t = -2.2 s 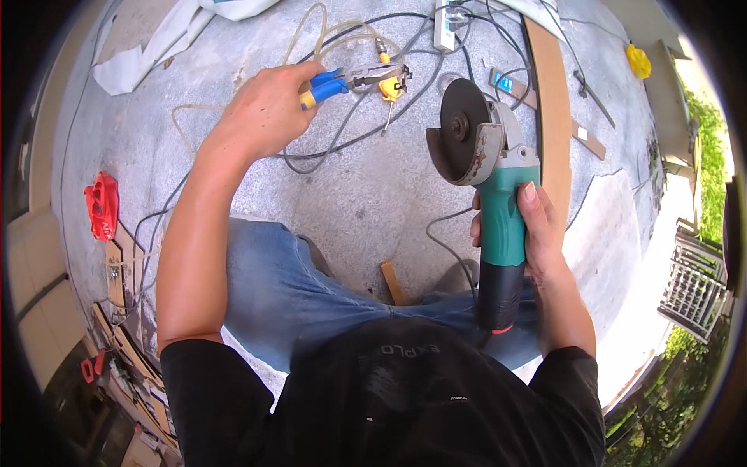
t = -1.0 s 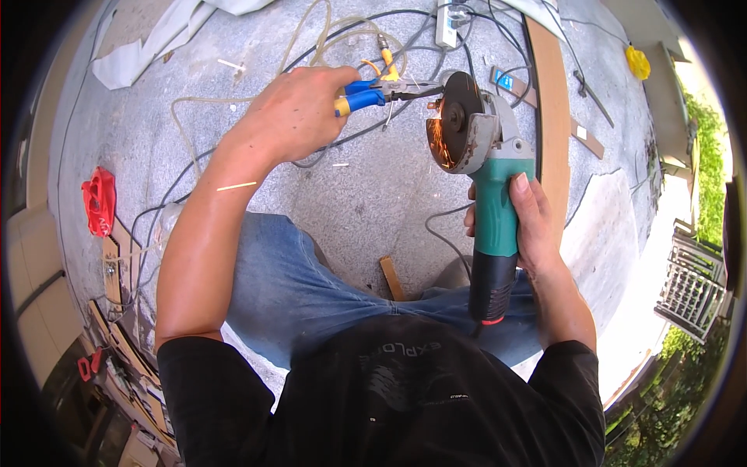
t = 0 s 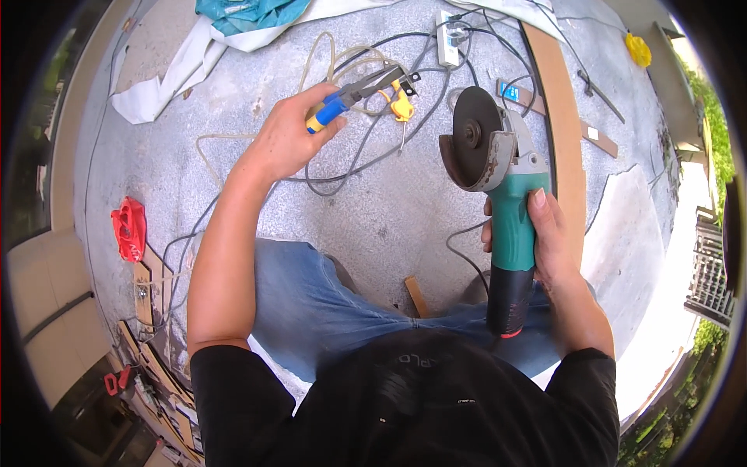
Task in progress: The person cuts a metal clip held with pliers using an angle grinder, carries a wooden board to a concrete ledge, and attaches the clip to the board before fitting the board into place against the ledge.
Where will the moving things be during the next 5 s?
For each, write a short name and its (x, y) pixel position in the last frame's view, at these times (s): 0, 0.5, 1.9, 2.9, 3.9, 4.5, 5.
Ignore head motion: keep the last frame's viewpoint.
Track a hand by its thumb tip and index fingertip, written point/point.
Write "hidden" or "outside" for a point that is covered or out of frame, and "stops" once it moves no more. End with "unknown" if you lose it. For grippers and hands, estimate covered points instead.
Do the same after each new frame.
green angle grinder: (511, 194) (508, 211) (505, 198) (523, 212) (520, 223) (512, 241) (519, 230)
blue and yellow handled pliers: (348, 97) (351, 105) (383, 108) (367, 112) (365, 122) (350, 118) (346, 123)
small metal clip: (409, 82) (412, 97) (444, 103) (430, 114) (426, 131) (408, 131) (411, 141)
left hand: (342, 123)/(336, 101) (349, 125)/(349, 97) (351, 126)/(356, 107) (342, 127)/(354, 95) (337, 123)/(352, 100) (331, 113)/(341, 96) (333, 106)/(336, 91)
right hand: (533, 189)/(500, 182) (531, 222)/(504, 165) (521, 203)/(503, 181) (542, 218)/(517, 170) (539, 229)/(516, 171) (528, 268)/(505, 186) (539, 262)/(516, 176)

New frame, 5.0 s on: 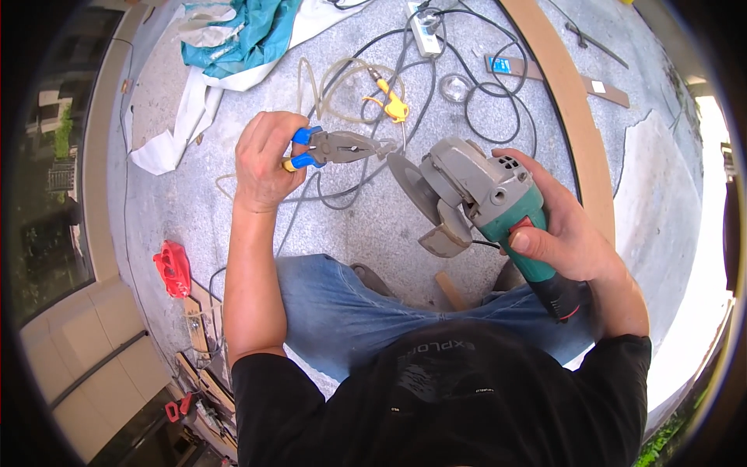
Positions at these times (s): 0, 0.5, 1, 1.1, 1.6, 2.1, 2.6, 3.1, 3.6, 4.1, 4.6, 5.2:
green angle grinder: (500, 215) (499, 222) (499, 228) (487, 239) (511, 193) (503, 180) (501, 179) (497, 179) (500, 179) (501, 178) (500, 177) (512, 174)
blue and yellow handled pliers: (322, 147) (329, 149) (336, 145) (328, 141) (356, 131) (365, 127) (373, 126) (371, 126) (368, 124) (376, 127) stops
small metal clip: (386, 147) (395, 148) (399, 146) (389, 136) (410, 112) (413, 110) (419, 109) (415, 109) (413, 106) (420, 109) stops
left hand: (307, 134)/(304, 122) (309, 137)/(307, 124) (310, 140)/(315, 127) (301, 136)/(309, 120) (326, 157)/(330, 127) (326, 158)/(336, 131) (335, 156)/(345, 131) (334, 154)/(339, 133) (330, 154)/(337, 128) (335, 156)/(338, 132) (337, 157)/(341, 133) (331, 156)/(339, 131)

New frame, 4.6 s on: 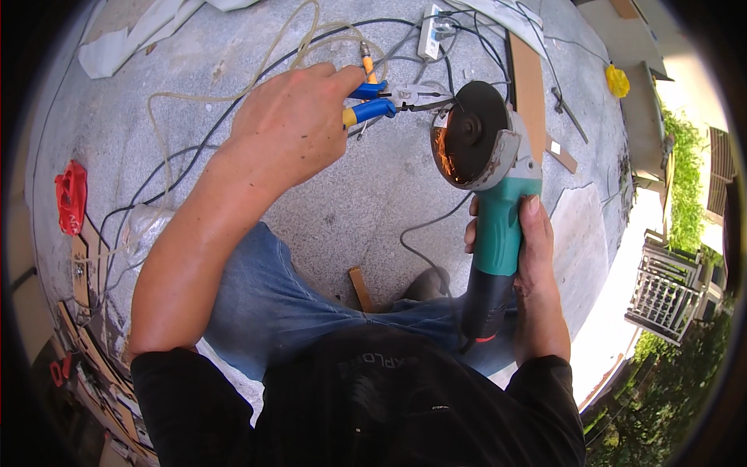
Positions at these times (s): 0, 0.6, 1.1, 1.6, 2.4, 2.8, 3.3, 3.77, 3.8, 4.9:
green angle grinder: (500, 196) (506, 197) (498, 195) (515, 195) (542, 193) (530, 198) (534, 221) (508, 230) (507, 230) (494, 229)
blue and yellow handled pliers: (391, 100) (388, 99) (392, 100) (393, 104) (327, 61) (312, 68) (326, 70) (337, 99) (337, 100) (340, 115)
small metal clip: (447, 109) (445, 106) (450, 107) (448, 108) (393, 51) (366, 88) (386, 92) (395, 115) (395, 116) (390, 139)
left hand: (330, 110)/(345, 85) (326, 105)/(345, 83) (328, 110)/(347, 82) (334, 109)/(350, 84) (348, 86)/(339, 65) (327, 74)/(332, 49) (321, 72)/(331, 43) (324, 118)/(334, 88) (325, 120)/(334, 90) (335, 128)/(342, 107)

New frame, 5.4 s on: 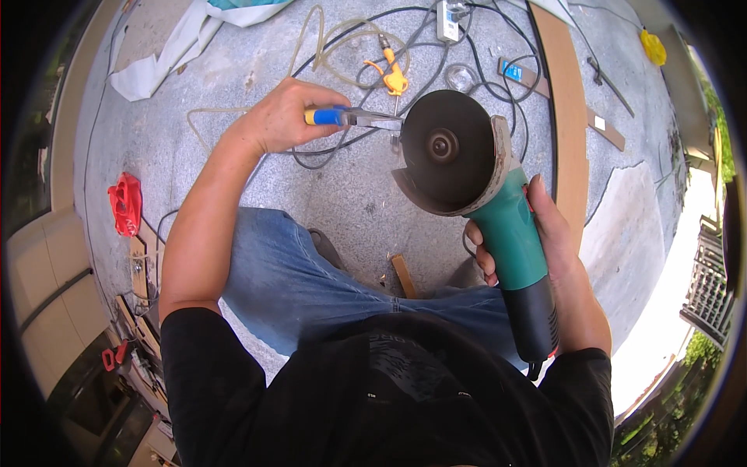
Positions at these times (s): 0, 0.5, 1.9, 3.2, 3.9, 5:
right hand: (542, 170)/(475, 199) (541, 172)/(474, 199) (549, 175)/(479, 203) (546, 174)/(477, 204) (548, 181)/(480, 202) (559, 180)/(478, 203)

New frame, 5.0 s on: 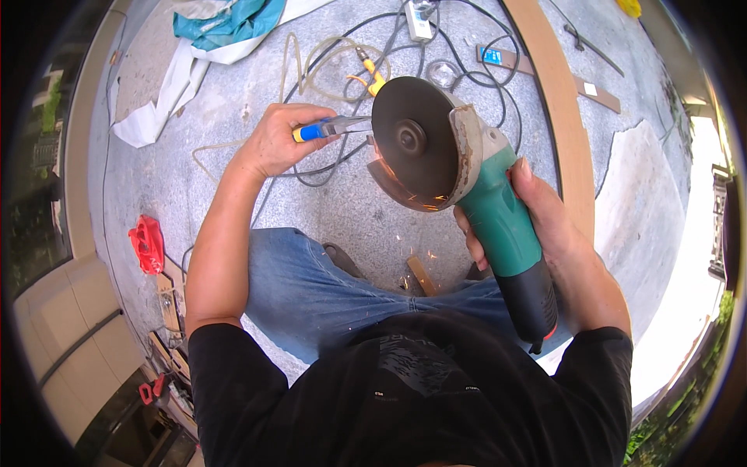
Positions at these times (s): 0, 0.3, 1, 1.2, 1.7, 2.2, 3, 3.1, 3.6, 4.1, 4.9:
green angle grinder: (486, 195) (486, 195) (481, 158) (481, 155) (481, 151) (451, 160) (454, 159) (455, 160) (457, 163) (458, 159) (466, 151)
blue and yellow handled pliers: (330, 127) (333, 127) (348, 120) (344, 111) (350, 127) (347, 132) (348, 132) (347, 133) (346, 126) (354, 131) (350, 121)
small metal clip: (372, 135) (375, 131) (390, 117) (389, 101) (380, 111) (366, 124) (365, 125) (363, 126) (366, 118) (375, 123) (387, 103)
left hand: (329, 140)/(332, 117) (330, 137)/(330, 117) (311, 133)/(309, 128) (311, 133)/(309, 124) (330, 164)/(323, 156) (315, 168)/(316, 166) (316, 170)/(317, 173) (315, 171)/(315, 174) (314, 166)/(313, 162) (319, 169)/(317, 165) (326, 157)/(319, 147)
right hand: (526, 147)/(459, 188) (524, 149)/(459, 186) (492, 147)/(477, 151) (489, 148)/(481, 140) (478, 154)/(482, 118) (451, 152)/(453, 148) (448, 160)/(460, 128) (450, 161)/(462, 132) (448, 167)/(466, 125) (451, 165)/(468, 123) (473, 148)/(465, 137)

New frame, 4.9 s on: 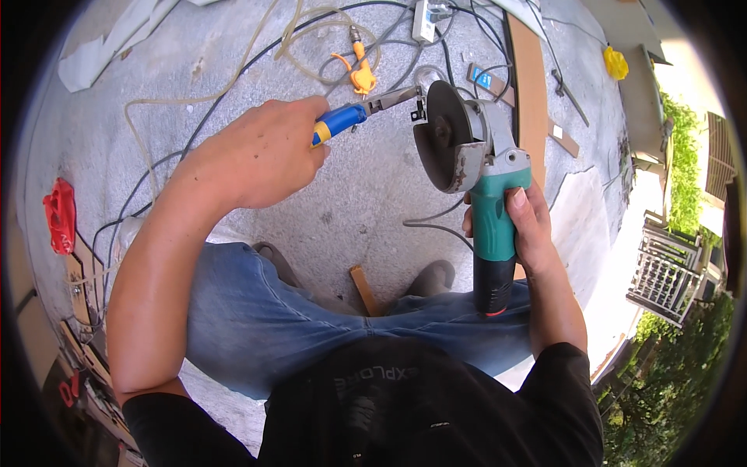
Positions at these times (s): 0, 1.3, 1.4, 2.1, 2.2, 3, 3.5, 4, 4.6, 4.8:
green angle grinder: (493, 187) (503, 192) (513, 191) (511, 200) (511, 200) (516, 211) (501, 204) (530, 215) (506, 196) (506, 189)
blue and yellow handled pliers: (363, 110) (353, 77) (353, 76) (367, 87) (370, 89) (329, 64) (339, 62) (323, 50) (361, 55) (372, 69)
small metal clip: (419, 105) (420, 71) (428, 71) (440, 88) (441, 92) (409, 60) (419, 62) (392, 48) (439, 46) (443, 64)
left hand: (320, 149)/(310, 132) (313, 113)/(311, 86) (322, 111)/(321, 82) (339, 116)/(344, 83) (337, 114)/(343, 83) (318, 86)/(328, 49) (314, 86)/(330, 48) (313, 62)/(324, 31) (315, 84)/(335, 46) (319, 103)/(333, 70)
right hand: (515, 191)/(484, 168) (528, 200)/(496, 172) (539, 200)/(504, 167) (531, 212)/(509, 152) (538, 209)/(508, 169) (537, 237)/(522, 158) (503, 226)/(514, 153) (565, 247)/(528, 156) (516, 218)/(515, 150) (523, 200)/(499, 156)

